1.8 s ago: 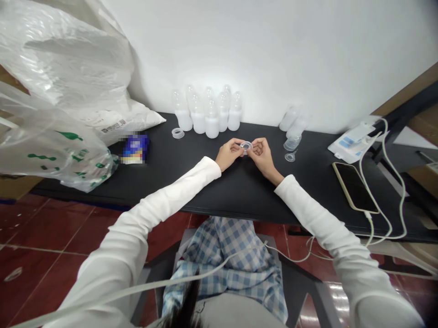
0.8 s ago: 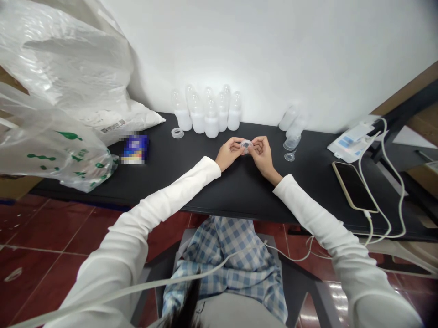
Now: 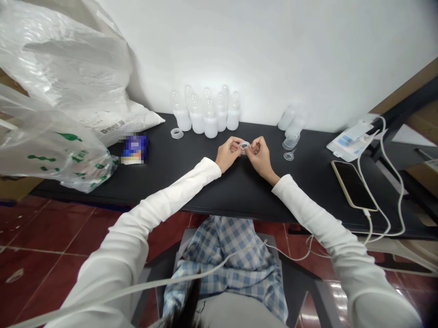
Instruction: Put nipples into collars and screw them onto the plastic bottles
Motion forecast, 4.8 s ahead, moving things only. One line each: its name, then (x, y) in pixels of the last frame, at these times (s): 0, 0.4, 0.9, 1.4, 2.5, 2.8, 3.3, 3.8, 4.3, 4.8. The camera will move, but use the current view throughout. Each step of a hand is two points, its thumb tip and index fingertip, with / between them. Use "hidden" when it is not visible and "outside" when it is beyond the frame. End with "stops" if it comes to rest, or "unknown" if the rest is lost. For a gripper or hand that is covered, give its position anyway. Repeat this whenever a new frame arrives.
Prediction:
white collar with clear nipple: (244, 146) (245, 147) (245, 146) (251, 141) (311, 124) (310, 126) (271, 133) (251, 143) stops
white plastic bottle: (296, 126) (296, 126) (296, 126) (296, 126) (299, 122) (296, 120) (244, 140) (238, 145) stops
left hand: (244, 149)/(242, 143) (247, 147)/(242, 145) (245, 146)/(241, 143) (241, 149)/(243, 141) (303, 128)/(296, 118) (300, 124)/(293, 116) (247, 147)/(247, 136) (246, 149)/(245, 140) (244, 153)/(245, 143) (244, 151)/(246, 137)
right hand: (242, 146)/(254, 147) (243, 145)/(246, 145) (242, 148)/(248, 141) (256, 136)/(258, 140) (321, 125)/(314, 123) (322, 124)/(317, 126) (275, 130)/(275, 132) (255, 146)/(256, 141) (254, 147)/(253, 146) (252, 152)/(255, 132)

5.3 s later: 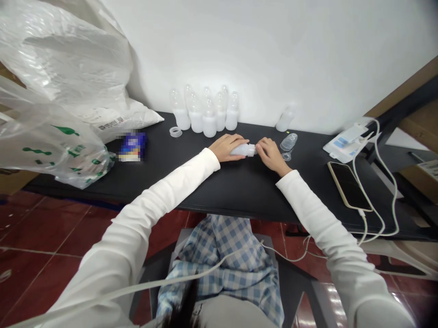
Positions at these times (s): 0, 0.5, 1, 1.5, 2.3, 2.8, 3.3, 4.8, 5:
white collar with clear nipple: (251, 149) (251, 149) (251, 146) (247, 142) (250, 143) (247, 146) (252, 147) (186, 119) (186, 119)
white plastic bottle: (240, 149) (239, 149) (240, 145) (236, 143) (239, 145) (234, 145) (241, 148) (188, 130) (188, 130)
clear dome cap: (289, 141) (289, 141) (289, 141) (289, 141) (259, 142) (256, 145) (257, 146) (185, 109) (185, 109)
left hand: (244, 157)/(248, 141) (244, 157)/(246, 141) (244, 154)/(247, 143) (242, 149)/(241, 137) (244, 152)/(243, 138) (243, 153)/(241, 142) (250, 156)/(247, 142) (177, 136)/(175, 124) (181, 137)/(177, 128)
right hand: (255, 145)/(254, 151) (248, 152)/(252, 149) (247, 151)/(253, 149) (284, 135)/(290, 133) (257, 141)/(259, 135) (250, 151)/(257, 143) (257, 136)/(257, 146) (281, 152)/(284, 152) (288, 155)/(285, 152)

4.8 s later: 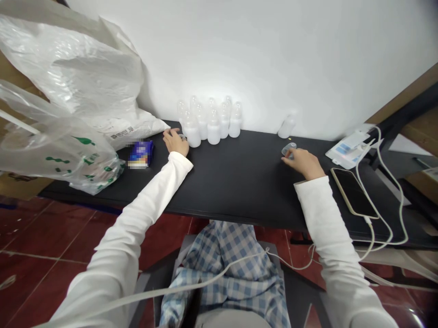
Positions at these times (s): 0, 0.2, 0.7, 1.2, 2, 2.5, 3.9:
white collar ring: (181, 137) (184, 138) (236, 141) (250, 149) stops
clear silicone nipple: (289, 159) (290, 160) (252, 153) stops
left hand: (182, 143)/(180, 132) (186, 144)/(183, 136) (232, 138)/(227, 135) (248, 143)/(243, 147) (253, 151)/(247, 151) stops
right hand: (283, 158)/(286, 159) (291, 161)/(288, 158) (254, 151)/(252, 150) (253, 151)/(252, 150) (254, 152)/(255, 148) (251, 153)/(252, 155) (252, 152)/(254, 152)

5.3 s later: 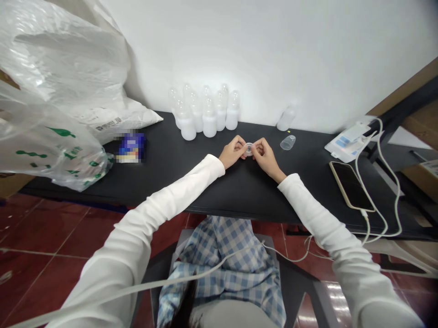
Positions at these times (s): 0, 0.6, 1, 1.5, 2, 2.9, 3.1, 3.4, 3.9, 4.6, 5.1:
white collar ring: (249, 148) (248, 148) (250, 147) (250, 148) (248, 146) (248, 143) (249, 144) (252, 144) (298, 133) (291, 132) (253, 142)
clear silicone nipple: (249, 149) (248, 150) (250, 149) (250, 148) (248, 147) (248, 143) (251, 143) (256, 144) hidden hidden (259, 143)
white plastic bottle: (285, 118) (285, 118) (285, 118) (285, 118) (285, 118) (285, 118) (285, 118) (285, 118) (285, 118) (271, 124) (236, 144)
left hand: (252, 146)/(244, 146) (250, 147)/(244, 147) (251, 150)/(244, 146) (249, 151)/(246, 147) (247, 149)/(243, 145) (248, 145)/(244, 141) (246, 144)/(246, 140) (244, 146)/(244, 137) (275, 132)/(273, 122) (275, 132)/(270, 124) (238, 153)/(238, 136)
right hand: (250, 145)/(254, 149) (248, 146)/(253, 149) (249, 148)/(255, 147) (247, 146)/(255, 149) (245, 149)/(253, 146) (249, 146)/(252, 142) (258, 140)/(256, 137) (257, 140)/(257, 141) (311, 130)/(303, 134) (301, 128)/(296, 132) (258, 143)/(258, 137)

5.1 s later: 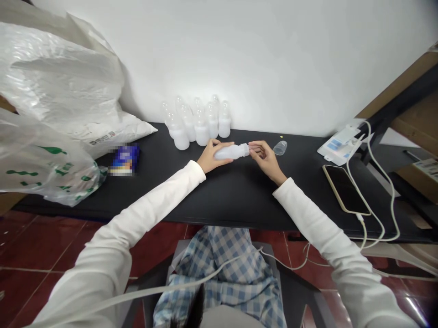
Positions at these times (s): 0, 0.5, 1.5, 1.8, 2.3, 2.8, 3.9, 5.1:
white collar ring: (245, 149) (244, 150) (249, 167) (247, 160) (241, 158) (241, 158) (241, 156) (248, 160)
clear silicone nipple: (251, 149) (250, 150) (249, 173) (254, 159) (248, 159) (248, 158) (248, 157) hidden
left hand: (232, 160)/(231, 143) (227, 146)/(222, 147) (215, 139)/(217, 145) (218, 140)/(220, 147) (221, 144)/(222, 150) (223, 148)/(222, 155) (220, 143)/(222, 150) (235, 167)/(236, 151)
right hand: (249, 151)/(250, 144) (249, 153)/(246, 150) (241, 166)/(247, 157) (242, 166)/(250, 153) (240, 165)/(240, 153) (244, 162)/(238, 158) (242, 166)/(245, 153) (250, 149)/(251, 160)

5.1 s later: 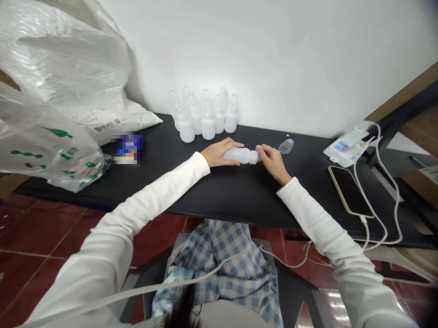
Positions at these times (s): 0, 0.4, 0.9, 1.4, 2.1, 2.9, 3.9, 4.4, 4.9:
white collar ring: (254, 157) (251, 153) (255, 151) (250, 145) (250, 146) (256, 153) (253, 146) (208, 127) (196, 123)
clear silicone nipple: hidden (259, 154) (259, 150) (259, 145) (258, 146) (262, 153) (261, 146) (208, 118) (195, 114)
white plastic bottle: (237, 155) (234, 152) (238, 151) (234, 146) (233, 147) (240, 153) (240, 146) (208, 141) (197, 135)
clear dome cap: (286, 146) (286, 146) (286, 146) (286, 145) (260, 146) (265, 153) (263, 146) (208, 115) (195, 111)
left hand: (240, 163)/(242, 146) (238, 160)/(239, 147) (240, 158)/(244, 146) (239, 154)/(236, 139) (237, 154)/(235, 140) (247, 159)/(242, 149) (243, 154)/(244, 137) (216, 141)/(204, 132) (203, 134)/(195, 126)
right hand: (257, 145)/(256, 156) (247, 159)/(250, 150) (250, 154)/(250, 150) (280, 140)/(285, 137) (258, 152)/(260, 142) (260, 145)/(266, 151) (257, 146)/(260, 148) (259, 144)/(256, 151) (253, 149)/(253, 159)

